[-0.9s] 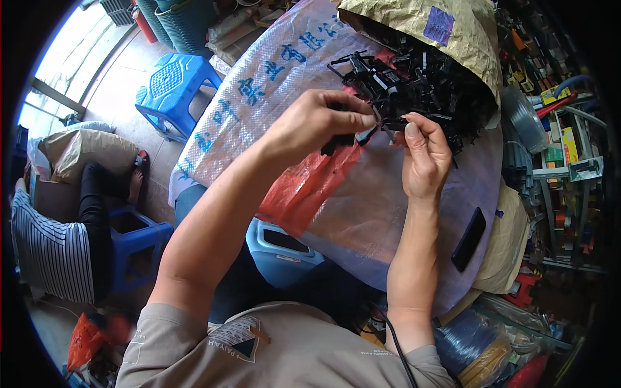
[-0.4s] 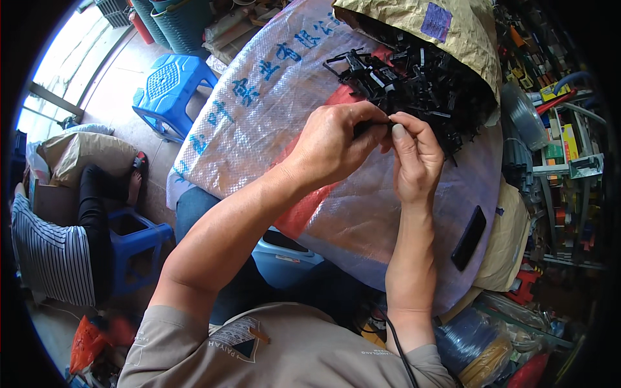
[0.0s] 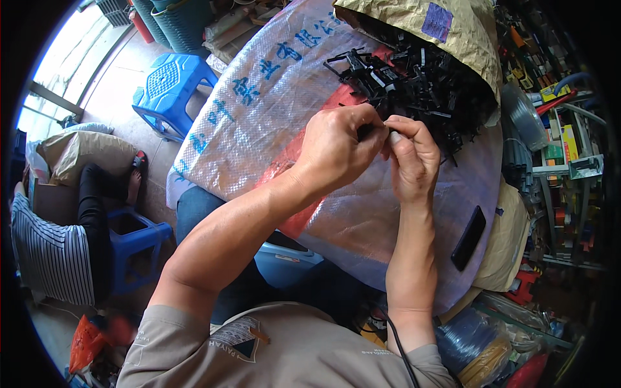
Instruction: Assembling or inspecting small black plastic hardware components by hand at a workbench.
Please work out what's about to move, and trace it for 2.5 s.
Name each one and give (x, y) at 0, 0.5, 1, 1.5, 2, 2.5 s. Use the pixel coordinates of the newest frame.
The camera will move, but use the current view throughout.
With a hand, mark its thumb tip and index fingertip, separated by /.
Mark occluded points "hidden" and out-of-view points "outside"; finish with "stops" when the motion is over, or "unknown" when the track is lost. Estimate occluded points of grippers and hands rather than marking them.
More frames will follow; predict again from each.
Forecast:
bunch of small black plastic parts: (365, 132) (354, 153) (353, 149) (253, 61) hidden hidden
black plastic part with thin stem: hidden (363, 114) (363, 114) (363, 114) (362, 128) (387, 133)
left hand: (381, 132)/(378, 134) (376, 137)/(372, 138) (362, 163)/(358, 148) (249, 39)/(259, 31) (222, 46)/(216, 43) (372, 122)/(368, 104)
right hand: (397, 135)/(389, 121) (389, 146)/(383, 139) (369, 157)/(364, 153) (349, 152)/(355, 129) (351, 144)/(354, 135) (380, 141)/(377, 129)

